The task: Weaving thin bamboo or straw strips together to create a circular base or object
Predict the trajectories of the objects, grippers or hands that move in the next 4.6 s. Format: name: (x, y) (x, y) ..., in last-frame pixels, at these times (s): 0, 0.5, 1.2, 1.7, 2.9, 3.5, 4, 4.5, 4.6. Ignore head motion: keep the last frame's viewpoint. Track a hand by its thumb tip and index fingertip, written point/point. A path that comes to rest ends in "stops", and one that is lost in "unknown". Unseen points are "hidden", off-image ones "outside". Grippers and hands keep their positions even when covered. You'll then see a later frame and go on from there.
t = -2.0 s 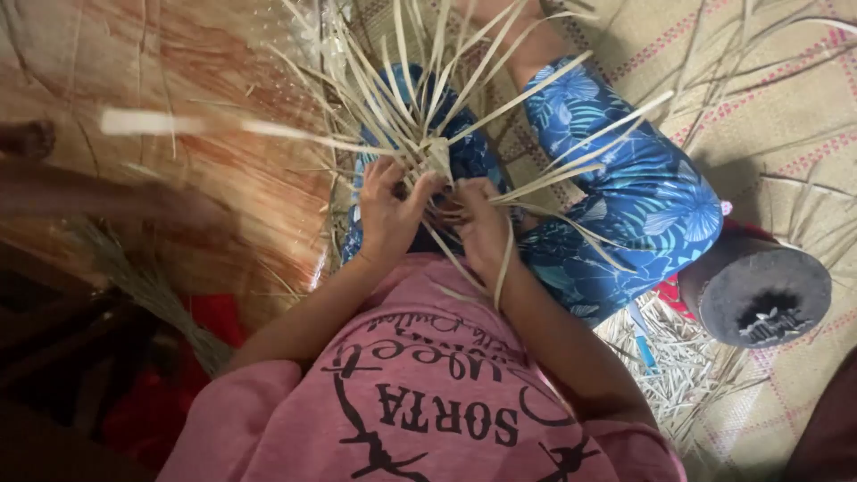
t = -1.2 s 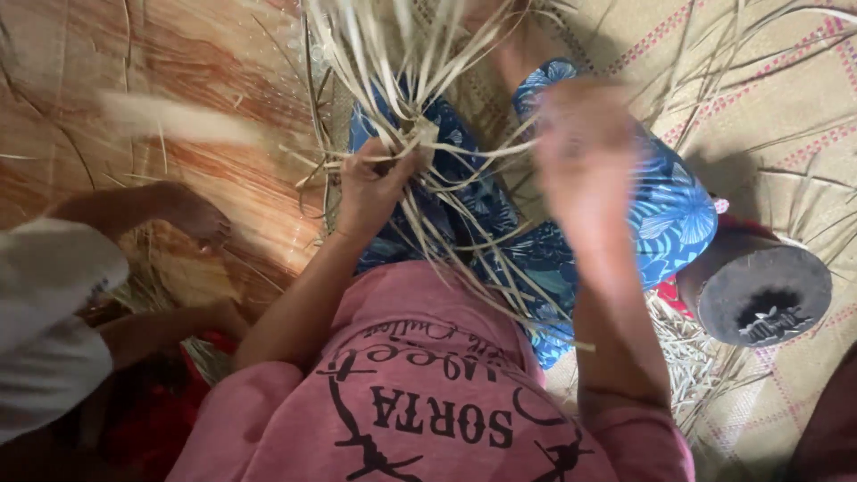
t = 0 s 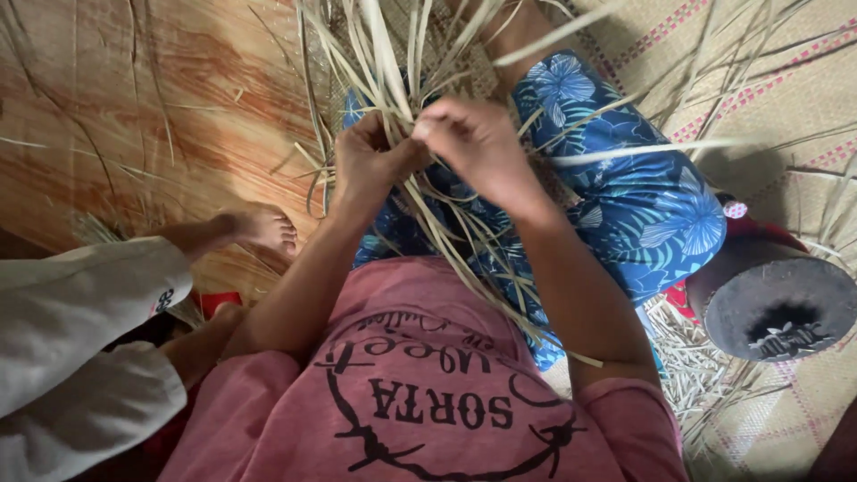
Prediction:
left hand: (430, 136)/(412, 142) (432, 138)/(426, 143) (434, 150)/(413, 151) (425, 144)/(422, 132) (420, 162)/(422, 149) (407, 147)/(387, 141) (395, 162)/(404, 166) (414, 158)/(410, 154) (407, 154)/(407, 159)
right hand: (419, 128)/(420, 134) (417, 131)/(406, 112) (426, 150)/(424, 140) (439, 145)/(423, 129) (438, 136)/(441, 135) (443, 125)/(449, 143) (446, 125)/(441, 112) (436, 157)/(432, 138) (442, 147)/(433, 123)

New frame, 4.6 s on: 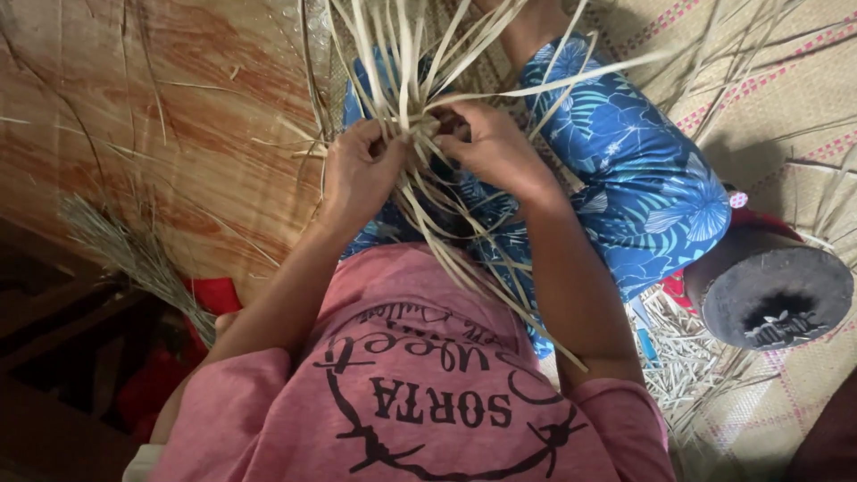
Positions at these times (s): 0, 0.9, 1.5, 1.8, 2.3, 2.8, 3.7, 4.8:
left hand: (404, 139)/(405, 145) (396, 139)/(397, 137) (406, 139)/(399, 134) (400, 149)/(394, 153) (388, 149)/(387, 153) (392, 151)/(396, 154) (395, 132)/(406, 135) (403, 135)/(405, 133)
right hand: (440, 132)/(431, 106) (438, 126)/(421, 93) (435, 114)/(438, 105) (406, 133)/(406, 109) (457, 95)/(447, 88) (438, 157)/(439, 156) (441, 166)/(442, 119) (419, 127)/(414, 115)

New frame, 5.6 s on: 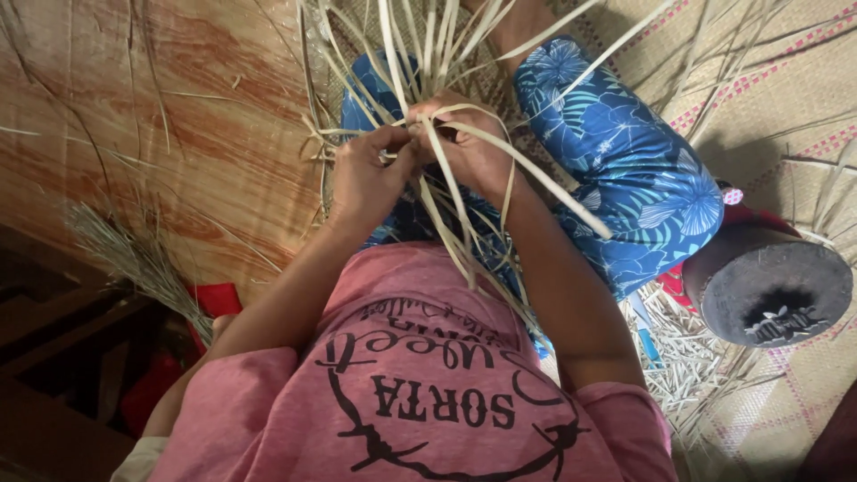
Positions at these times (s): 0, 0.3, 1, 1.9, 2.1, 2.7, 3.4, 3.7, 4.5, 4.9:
woven straw piece with loose strips: (416, 131) (419, 129) (423, 125) (416, 130) (418, 130) (427, 125) (427, 135) (425, 136) (432, 146) (434, 149)
left hand: (410, 150)/(413, 143) (406, 149)/(421, 144) (412, 139)/(423, 149) (416, 134)/(419, 138) (424, 144)/(425, 153) (426, 136)/(424, 143) (428, 142)/(431, 170) (428, 146)/(434, 162) (418, 150)/(426, 154) (426, 152)/(432, 159)
right hand: (416, 138)/(413, 120) (407, 136)/(408, 126) (428, 131)/(411, 133) (417, 160)/(405, 146) (422, 136)/(412, 126) (429, 123)/(431, 116) (435, 126)/(430, 127) (431, 124)/(434, 119) (438, 155)/(444, 133) (446, 156)/(454, 143)

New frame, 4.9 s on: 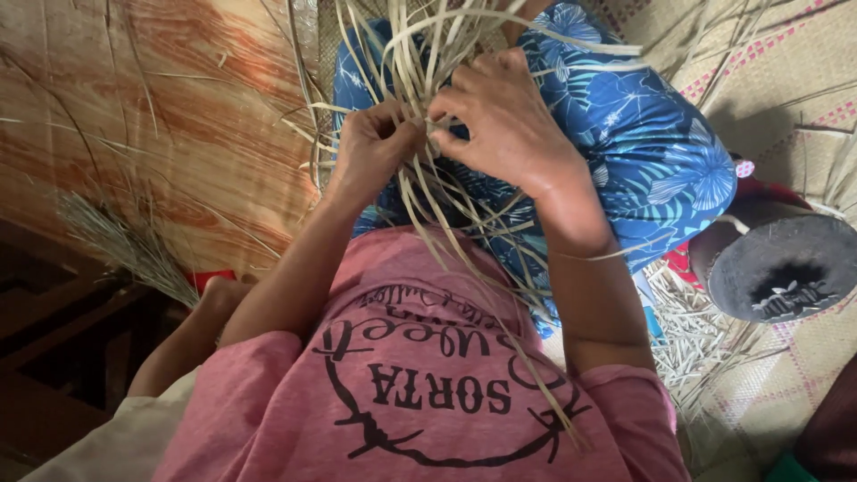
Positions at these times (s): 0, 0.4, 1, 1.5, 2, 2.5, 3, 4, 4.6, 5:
woven straw piece with loose strips: (423, 126) (423, 125) (422, 127) (415, 127) (413, 128) (408, 98) (421, 63) (459, 41) (453, 36) (422, 66)
left hand: (415, 130)/(421, 136) (433, 132)/(427, 143) (410, 111)/(414, 133) (390, 105)/(388, 107) (311, 88)/(329, 90) (385, 79)/(375, 108) (411, 56)/(411, 55) (427, 71)/(442, 49) (377, 50)/(393, 19) (278, 113)/(217, 48)
right hand: (436, 133)/(444, 120) (422, 81)/(424, 81) (442, 228)/(424, 221) (387, 240)/(406, 228) (452, 168)/(447, 182) (699, 57)/(725, 64) (383, 167)/(452, 57) (481, 74)/(499, 9) (486, 62)/outside (440, 122)/(452, 63)

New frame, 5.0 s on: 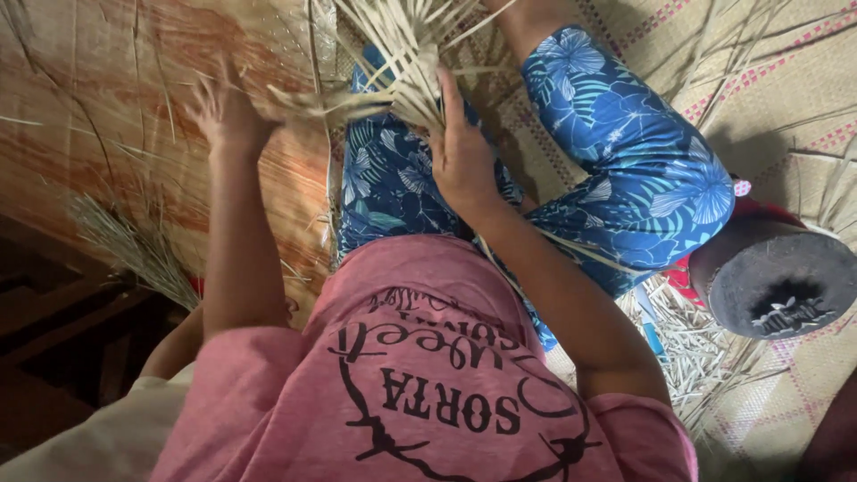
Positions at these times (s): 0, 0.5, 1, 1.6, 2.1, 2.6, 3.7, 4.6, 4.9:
woven straw piece with loose strips: (419, 78) (400, 92) (393, 100) (388, 102) (403, 112) (409, 121) (388, 116) (396, 119) (398, 122)
left hand: (281, 122)/(224, 59) (380, 100)/(383, 98) (385, 105)/(388, 105) (397, 112)/(402, 125) (409, 114)/(409, 120) (399, 108)/(410, 124) (362, 128)/(344, 123) (377, 136)/(384, 134) (387, 137)/(396, 137)
right hand: (437, 132)/(448, 75) (418, 162)/(429, 101) (383, 170)/(415, 95) (373, 139)/(367, 129) (325, 188)/(319, 170) (308, 244)/(313, 232) (412, 106)/(411, 86) (429, 127)/(405, 109) (409, 133)/(396, 125)

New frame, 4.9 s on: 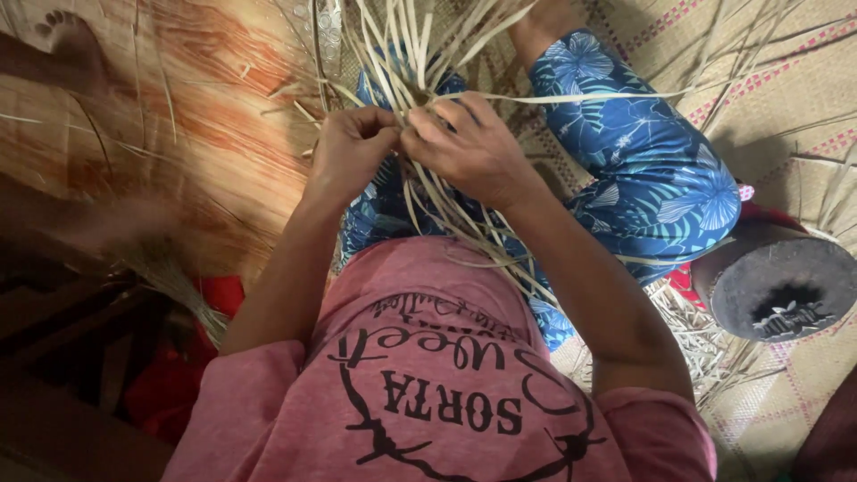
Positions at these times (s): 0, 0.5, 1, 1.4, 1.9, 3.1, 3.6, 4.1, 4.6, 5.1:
woven straw piece with loose strips: (407, 120) (409, 124) (409, 128) (417, 122) (417, 125) (416, 133) (413, 128) (411, 127) (408, 124) (423, 136)
left hand: (394, 135)/(404, 136) (387, 135)/(401, 127) (403, 139)/(412, 139) (401, 135)/(413, 136) (409, 137)/(418, 135) (411, 138)/(415, 135) (407, 134)/(412, 142) (412, 136)/(414, 133) (412, 133)/(415, 148) (414, 140)/(419, 138)
right hand: (418, 131)/(406, 123) (408, 124)/(408, 104) (409, 137)/(400, 111) (417, 140)/(394, 129) (404, 123)/(404, 92) (417, 122)/(420, 109) (426, 158)/(423, 151) (418, 127)/(408, 103) (414, 150)/(409, 135) (449, 90)/(448, 88)

